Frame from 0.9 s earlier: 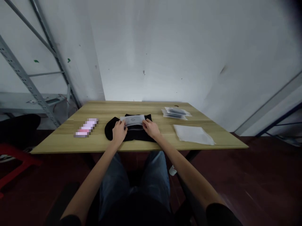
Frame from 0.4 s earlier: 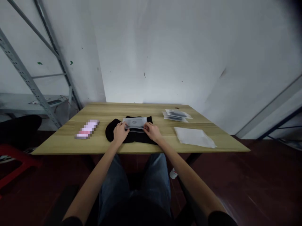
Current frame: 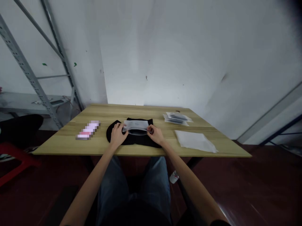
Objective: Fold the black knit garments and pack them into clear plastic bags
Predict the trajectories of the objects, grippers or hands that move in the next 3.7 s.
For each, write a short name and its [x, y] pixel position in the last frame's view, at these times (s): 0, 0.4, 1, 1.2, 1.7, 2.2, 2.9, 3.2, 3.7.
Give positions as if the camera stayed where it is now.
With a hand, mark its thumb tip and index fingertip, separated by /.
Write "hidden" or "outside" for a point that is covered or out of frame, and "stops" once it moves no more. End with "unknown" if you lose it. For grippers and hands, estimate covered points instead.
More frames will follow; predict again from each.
black knit garment: [133, 137] [131, 137] [130, 137] [132, 136] [135, 137] [134, 137] [134, 132] stops
left hand: [126, 130]/[127, 127] [121, 131]/[123, 130] [123, 130]/[126, 129] [122, 130]/[125, 129] [119, 125]/[122, 123] [136, 129]/[138, 124] [137, 124]/[137, 120] [139, 122]/[137, 117] [131, 142]/[131, 133]
right hand: [149, 132]/[147, 130] [131, 131]/[130, 129] [129, 131]/[128, 131] [140, 131]/[140, 132] [157, 128]/[152, 126] [140, 128]/[141, 123] [140, 124]/[141, 119] [142, 121]/[142, 116] [144, 143]/[145, 133]

